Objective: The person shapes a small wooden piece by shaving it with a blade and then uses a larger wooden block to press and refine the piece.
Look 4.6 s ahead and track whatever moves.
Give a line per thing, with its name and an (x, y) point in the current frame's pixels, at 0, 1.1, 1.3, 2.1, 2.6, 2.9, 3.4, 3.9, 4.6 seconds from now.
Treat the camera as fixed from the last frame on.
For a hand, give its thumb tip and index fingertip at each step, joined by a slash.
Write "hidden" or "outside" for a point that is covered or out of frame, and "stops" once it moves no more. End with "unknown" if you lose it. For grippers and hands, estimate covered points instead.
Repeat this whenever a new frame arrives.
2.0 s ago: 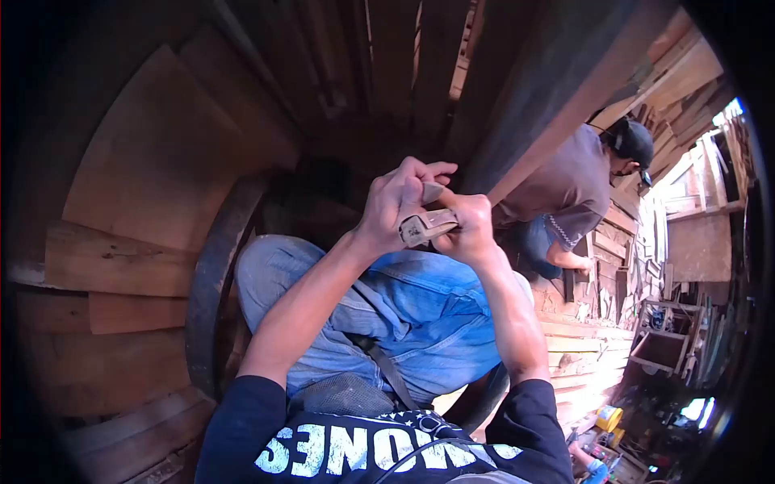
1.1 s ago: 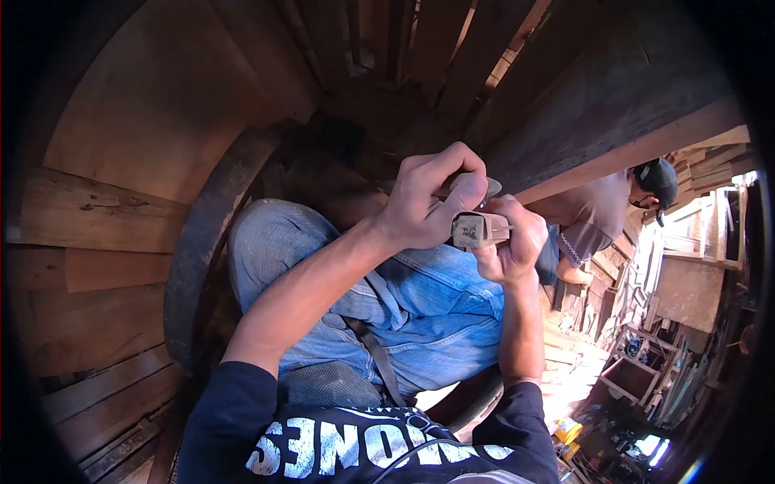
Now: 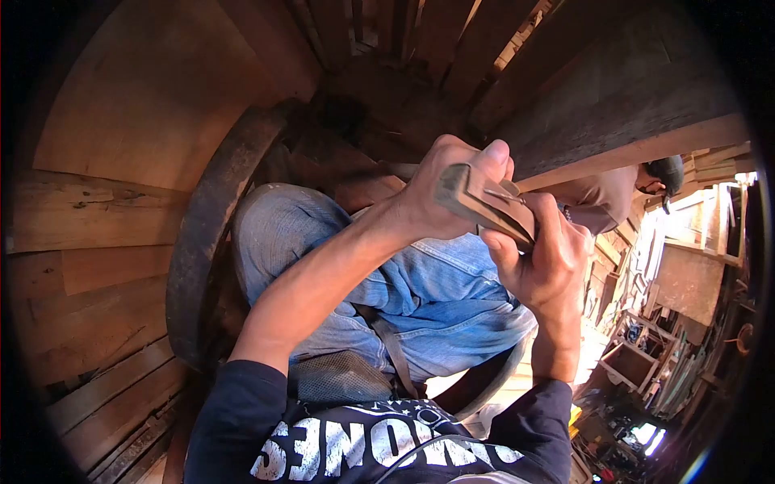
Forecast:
long wooden block wrapped in sandpaper: (492, 209) (506, 213) (486, 201) (513, 244) (501, 242) (492, 240) (485, 227) (493, 230) (495, 231)
slim knife-shaped wooden piece: (466, 179) (451, 177) (406, 174) (448, 170) (449, 179) (443, 179) (465, 185) (479, 194) hidden
left hand: (512, 145)/(485, 200) (501, 145)/(477, 195) (507, 149)/(481, 200) (491, 136)/(475, 189) (504, 151)/(472, 199) (498, 147)/(475, 196) (505, 137)/(465, 202) (502, 169)/(466, 195) (505, 182)/(464, 205)
right hand: (473, 234)/(520, 211) (477, 236)/(530, 225) (465, 232)/(522, 217) (487, 265)/(523, 238) (471, 263)/(511, 234) (461, 262)/(503, 229) (456, 250)/(506, 217) (478, 245)/(532, 213) (477, 256)/(529, 233)

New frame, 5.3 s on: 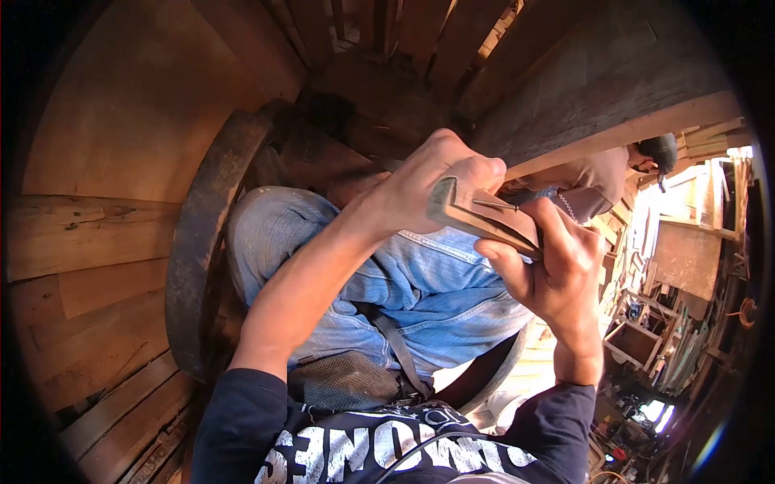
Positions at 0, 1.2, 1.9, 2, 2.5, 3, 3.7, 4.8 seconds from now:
long wooden block wrapped in sandpaper: (494, 219) (507, 231) (513, 236) (519, 238) (520, 239) (544, 231) (522, 247) (495, 240)
slim knife-shaped wooden piece: hidden (466, 183) (446, 180) (449, 182) (450, 183) (452, 192) (452, 179) (437, 184)
left hand: (499, 161)/(457, 202) (485, 162)/(485, 173) (495, 164)/(465, 196) (497, 172)/(465, 201) (498, 167)/(467, 199) (501, 174)/(468, 205) (500, 169)/(472, 199) (491, 167)/(470, 196)
right hand: (484, 241)/(520, 219) (492, 251)/(533, 233) (497, 259)/(539, 238) (500, 261)/(541, 239) (501, 263)/(543, 242) (528, 248)/(549, 228) (528, 254)/(485, 279) (512, 249)/(509, 197)

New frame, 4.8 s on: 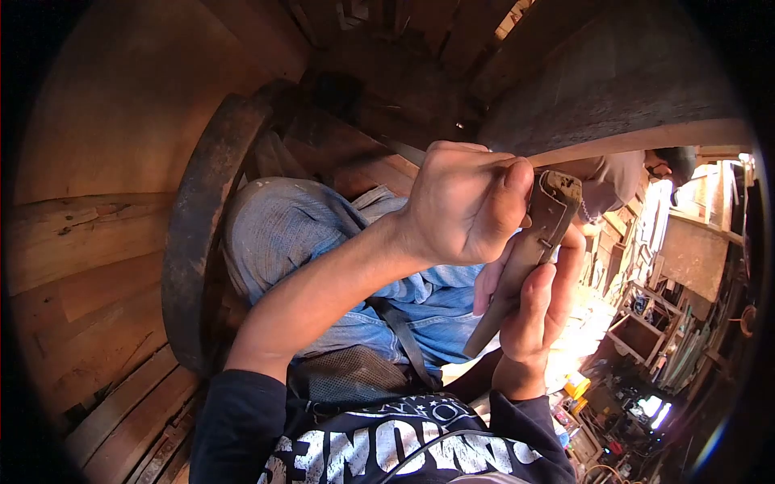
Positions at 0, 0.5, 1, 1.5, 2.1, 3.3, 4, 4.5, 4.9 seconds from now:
long wooden block wrapped in sandpaper: (526, 257) (523, 259) (513, 259) (519, 270) (530, 286) (531, 285) (531, 284) (525, 290) (522, 287)
slim knife-shaped wooden piece: (466, 190) (463, 182) (467, 180) (468, 183) (460, 177) (457, 179) (460, 185) (454, 182) (454, 180)
left hand: (532, 176)/(502, 205) (529, 174)/(506, 200) (535, 158)/(509, 197) (536, 181)/(508, 195) (531, 168)/(513, 188) (535, 177)/(521, 193) (536, 181)/(520, 199) (530, 178)/(518, 194) (527, 163)/(505, 187)
right hand: (546, 271)/(542, 204) (542, 251)/(521, 210) (527, 267)/(513, 220) (551, 258)/(517, 228) (565, 252)/(535, 233) (569, 247)/(534, 235) (572, 236)/(535, 225) (565, 246)/(529, 231) (558, 231)/(525, 221)

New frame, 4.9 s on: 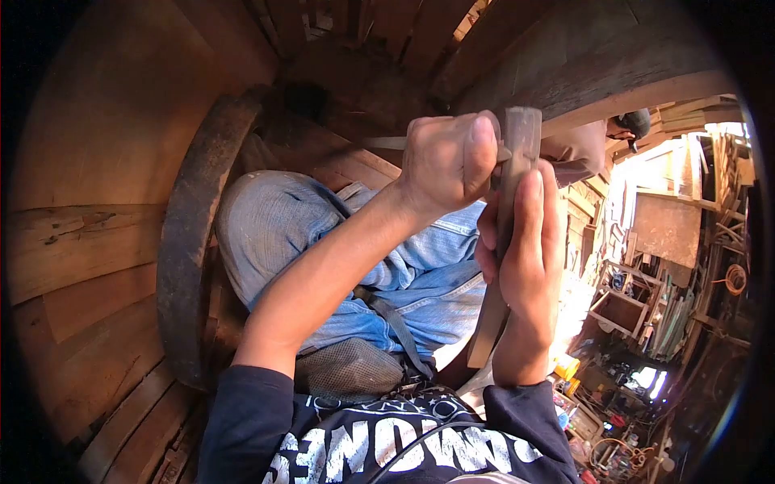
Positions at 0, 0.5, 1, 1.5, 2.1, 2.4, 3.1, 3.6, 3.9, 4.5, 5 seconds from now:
long wooden block wrapped in sandpaper: (505, 230) (501, 229) (506, 225) (512, 232) (516, 236) (517, 237) (518, 235) (529, 244) (528, 245) (523, 238) (519, 242)
slim knife-shaped wooden piece: (434, 148) (422, 140) (425, 147) (432, 148) (432, 150) (433, 149) (430, 147) (431, 149) (431, 149) (429, 147) (421, 136)
left hand: (493, 125)/(477, 152) (486, 117)/(474, 141) (489, 127)/(478, 151) (494, 127)/(483, 151) (496, 128)/(486, 152) (494, 127)/(484, 150) (496, 124)/(486, 151) (498, 128)/(490, 153) (497, 122)/(490, 150) (498, 121)/(491, 153) (487, 97)/(486, 131)
right hand: (527, 176)/(498, 175) (530, 170)/(499, 169) (533, 160)/(498, 161) (534, 178)/(504, 177) (543, 177)/(507, 170) (544, 170)/(505, 174) (546, 157)/(505, 177) (555, 160)/(511, 181) (559, 162)/(502, 182) (551, 161)/(505, 171) (547, 160)/(499, 174)

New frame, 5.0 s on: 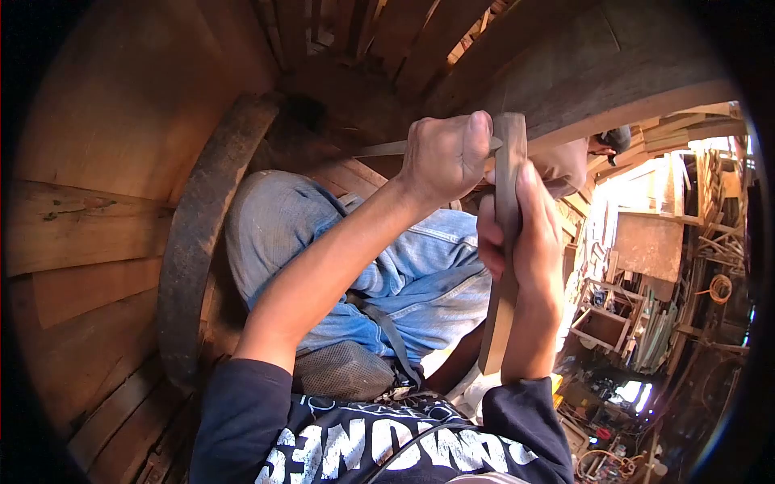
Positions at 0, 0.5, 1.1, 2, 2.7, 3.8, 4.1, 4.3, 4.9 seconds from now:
long wooden block wrapped in sandpaper: (507, 236) (503, 245) (506, 246) (511, 245) (501, 250) (502, 232) (531, 171) (527, 155) (520, 149)
slim knife-shaped wooden piece: (425, 146) (423, 146) (425, 147) (424, 149) (420, 141) (421, 134) (445, 134) (450, 138) (469, 152)
left hand: (483, 116)/(479, 145) (479, 113)/(478, 144) (484, 116)/(481, 143) (485, 116)/(483, 147) (480, 105)/(477, 136) (466, 99)/(458, 140) (473, 105)/(463, 141) (475, 112)/(465, 141) (478, 129)/(462, 149)
right hand: (530, 166)/(490, 179) (525, 177)/(488, 195) (532, 176)/(492, 189) (535, 165)/(493, 177) (527, 171)/(486, 189) (516, 198)/(499, 189) (493, 163)/(511, 142) (482, 148)/(501, 130) (475, 145)/(488, 129)

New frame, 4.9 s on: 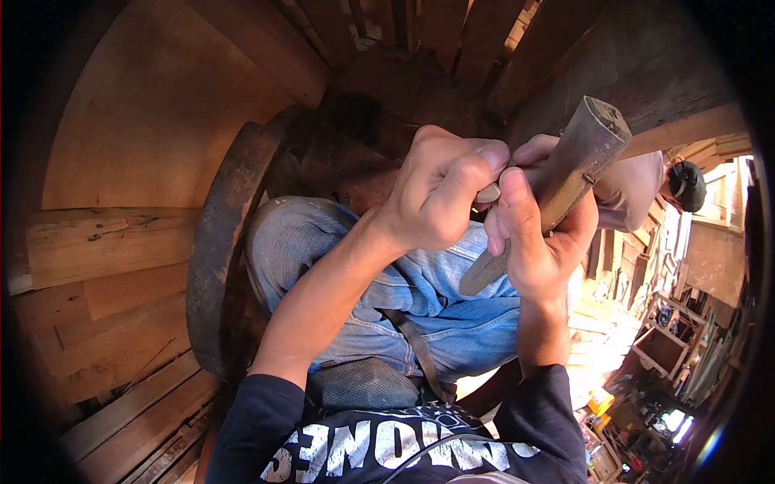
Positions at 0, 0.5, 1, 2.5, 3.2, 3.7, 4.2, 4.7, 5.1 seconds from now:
long wooden block wrapped in sandpaper: (559, 188) (557, 198) (564, 202) (570, 194) (574, 192) (538, 193) (508, 201) (480, 197) (484, 195)
slim knife-shaped wooden piece: (484, 192) (496, 194) (504, 201) (517, 179) (505, 181) (469, 187) (469, 172) (451, 70) (463, 80)
left hand: (492, 162)/(479, 184) (502, 152)/(486, 193) (511, 157)/(492, 199) (548, 210)/(517, 166) (543, 214)/(512, 161) (533, 212)/(472, 165) (410, 125)/(470, 187) (369, 24)/(453, 112) (398, 28)/(467, 118)
right hand: (493, 183)/(517, 156) (492, 208)/(521, 161) (527, 188)/(536, 172) (544, 170)/(543, 171) (550, 172)/(544, 173) (509, 176)/(510, 177) (552, 185)/(479, 190) (502, 190)/(447, 193) (515, 180)/(454, 190)

